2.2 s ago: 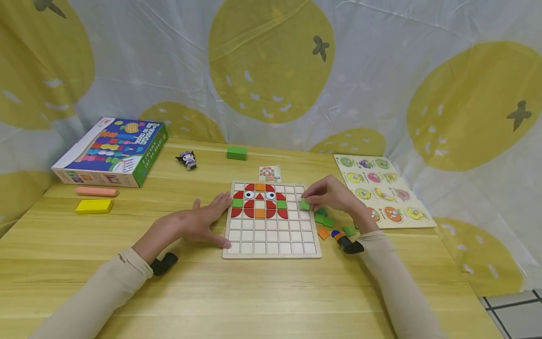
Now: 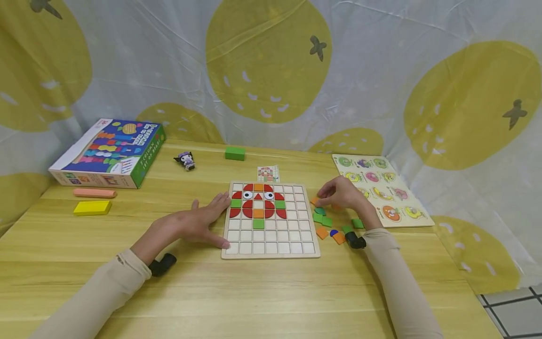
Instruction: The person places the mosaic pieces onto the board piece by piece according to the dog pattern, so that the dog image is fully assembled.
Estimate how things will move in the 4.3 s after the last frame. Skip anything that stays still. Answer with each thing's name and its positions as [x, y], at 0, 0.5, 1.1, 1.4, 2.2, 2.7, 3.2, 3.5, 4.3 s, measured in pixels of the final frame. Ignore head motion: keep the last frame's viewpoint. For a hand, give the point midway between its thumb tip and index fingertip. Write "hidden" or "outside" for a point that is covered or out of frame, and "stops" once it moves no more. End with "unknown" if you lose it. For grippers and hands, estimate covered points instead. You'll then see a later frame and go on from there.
orange square tile: [314, 201] [315, 201] [316, 200] [305, 203] [271, 224] stops
right hand: [312, 201] [311, 204] [313, 198] [303, 200] [266, 223] [270, 219] [321, 200] [331, 206] [334, 206]

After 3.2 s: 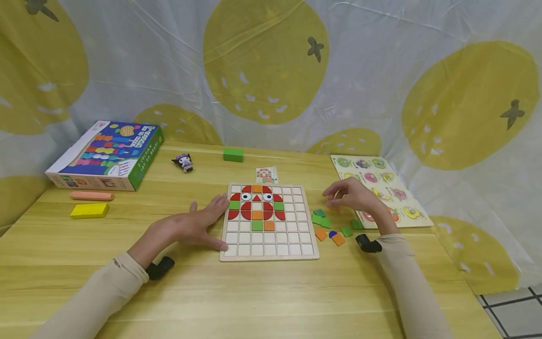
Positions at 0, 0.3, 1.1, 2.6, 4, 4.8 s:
orange square tile: [334, 206] [334, 205] [334, 205] [280, 226] stops
right hand: [320, 201] [330, 207] [333, 207] [277, 223] [316, 214] [322, 213]

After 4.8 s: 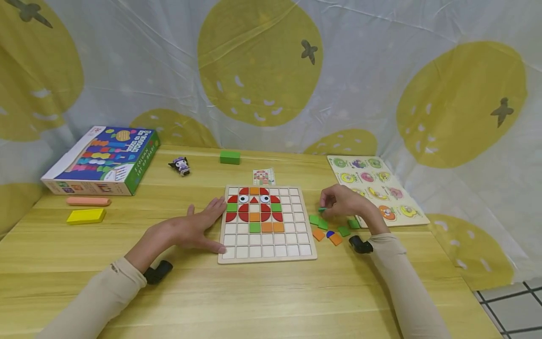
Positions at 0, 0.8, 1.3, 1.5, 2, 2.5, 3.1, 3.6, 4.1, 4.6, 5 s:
teal quarter-circle tile: [322, 209] [298, 220] [289, 227] stops
blue semicircle tile: [330, 234] [330, 234] [330, 234] [330, 234] [330, 234] [326, 221] [321, 208] stops
green square tile: [314, 219] [314, 219] [314, 219] [314, 219] [314, 219] [314, 219] [312, 215] [309, 199] stops
green square tile: [324, 224] [324, 224] [324, 224] [324, 224] [324, 224] [324, 224] [318, 198] stops
green square tile: [344, 231] [344, 231] [344, 231] [344, 231] [344, 231] [344, 231] [338, 222] [333, 215] hidden hidden hidden
orange square tile: [318, 234] [318, 234] [318, 234] [318, 234] [318, 234] [318, 234] [317, 226] [310, 209] stops
orange square tile: [335, 239] [335, 239] [335, 239] [335, 239] [335, 239] [335, 239] [322, 215] stops
right hand: [319, 213] [291, 219] [287, 229] [289, 230] [291, 228] [321, 232] [319, 223] [334, 223] [317, 209] [311, 205] [312, 208]

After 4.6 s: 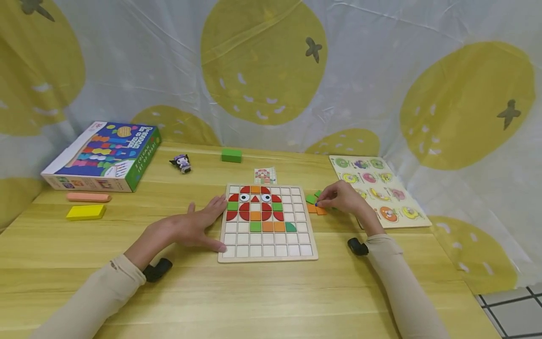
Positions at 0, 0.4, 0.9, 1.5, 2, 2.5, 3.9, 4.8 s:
blue semicircle tile: [319, 204] [320, 205] [325, 209] [329, 208] [328, 207] [330, 206] [301, 227] [302, 227]
right hand: [313, 205] [314, 208] [318, 217] [326, 210] [325, 210] [325, 205] [297, 226] [313, 204]

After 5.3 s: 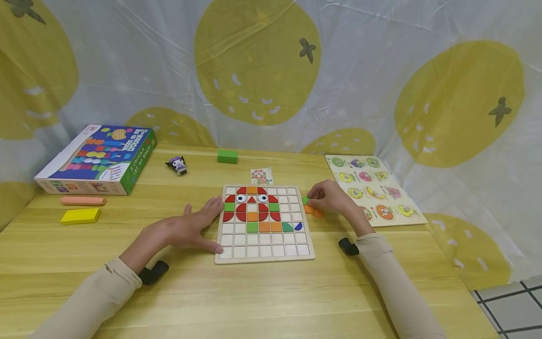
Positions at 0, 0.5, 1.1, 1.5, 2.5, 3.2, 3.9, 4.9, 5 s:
green square tile: [306, 201] [307, 203] [277, 224] [257, 241] [253, 237] stops
right hand: [303, 203] [304, 202] [273, 221] [254, 236] [250, 234] [293, 210] [306, 213] [307, 206] [304, 207]

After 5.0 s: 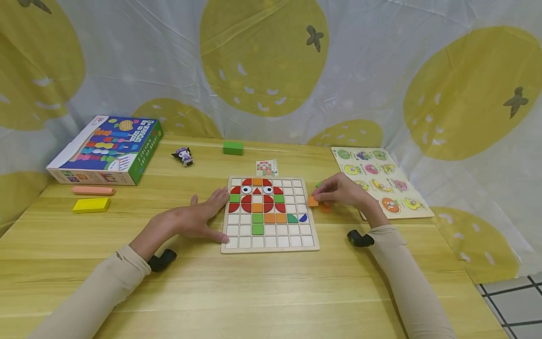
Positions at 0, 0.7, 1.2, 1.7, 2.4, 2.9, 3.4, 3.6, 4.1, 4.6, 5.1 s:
orange square tile: [313, 201] [272, 225] stops
orange square tile: [326, 208] [326, 208] [326, 208] [326, 208] [326, 208] [326, 207] [325, 203] [320, 201] [288, 221] [282, 229] [282, 230]
right hand: [309, 199] [270, 221] [267, 225] [285, 216] [321, 206] [323, 209] [322, 203] [316, 201] [287, 218] [279, 226] [280, 219]

